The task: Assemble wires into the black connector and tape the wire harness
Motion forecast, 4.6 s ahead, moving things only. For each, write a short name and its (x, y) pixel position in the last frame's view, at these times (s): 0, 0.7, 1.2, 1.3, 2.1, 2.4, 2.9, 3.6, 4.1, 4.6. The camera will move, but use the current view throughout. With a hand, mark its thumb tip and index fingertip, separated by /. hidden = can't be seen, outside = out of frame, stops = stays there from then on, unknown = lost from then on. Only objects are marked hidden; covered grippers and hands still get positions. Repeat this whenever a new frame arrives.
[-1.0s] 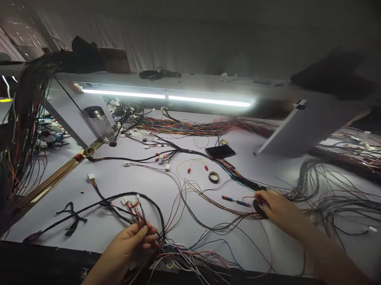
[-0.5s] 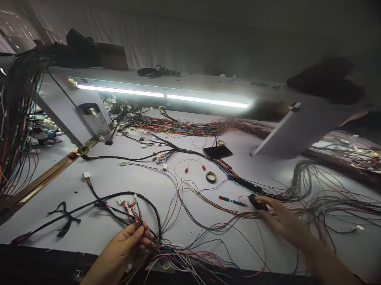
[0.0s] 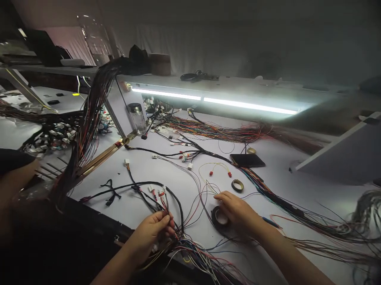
black electrical tape roll: (221, 218) (175, 226) (176, 217) (177, 215) (175, 216) (176, 214) (168, 207) (159, 242) (177, 211) (165, 234)
multicolored wire harness with white connectors: (168, 217) (167, 219) (168, 221) (167, 219) (168, 220) (167, 219) (168, 219) (160, 220) (162, 227) (163, 216)
left hand: (173, 216)/(173, 220) (172, 216)/(175, 217) (172, 223)/(177, 212) (171, 218)/(177, 213) (173, 225)/(177, 210) (170, 217)/(176, 207) (172, 220)/(175, 207) (162, 220)/(170, 213) (167, 223)/(173, 220) (167, 208)/(170, 210)
right hand: (223, 203)/(216, 198) (184, 228)/(183, 233) (179, 221)/(180, 222) (180, 220)/(180, 220) (177, 224)/(178, 225) (178, 221)/(180, 222) (173, 218)/(170, 218) (170, 225)/(163, 224) (172, 215)/(169, 200) (175, 231)/(168, 206)

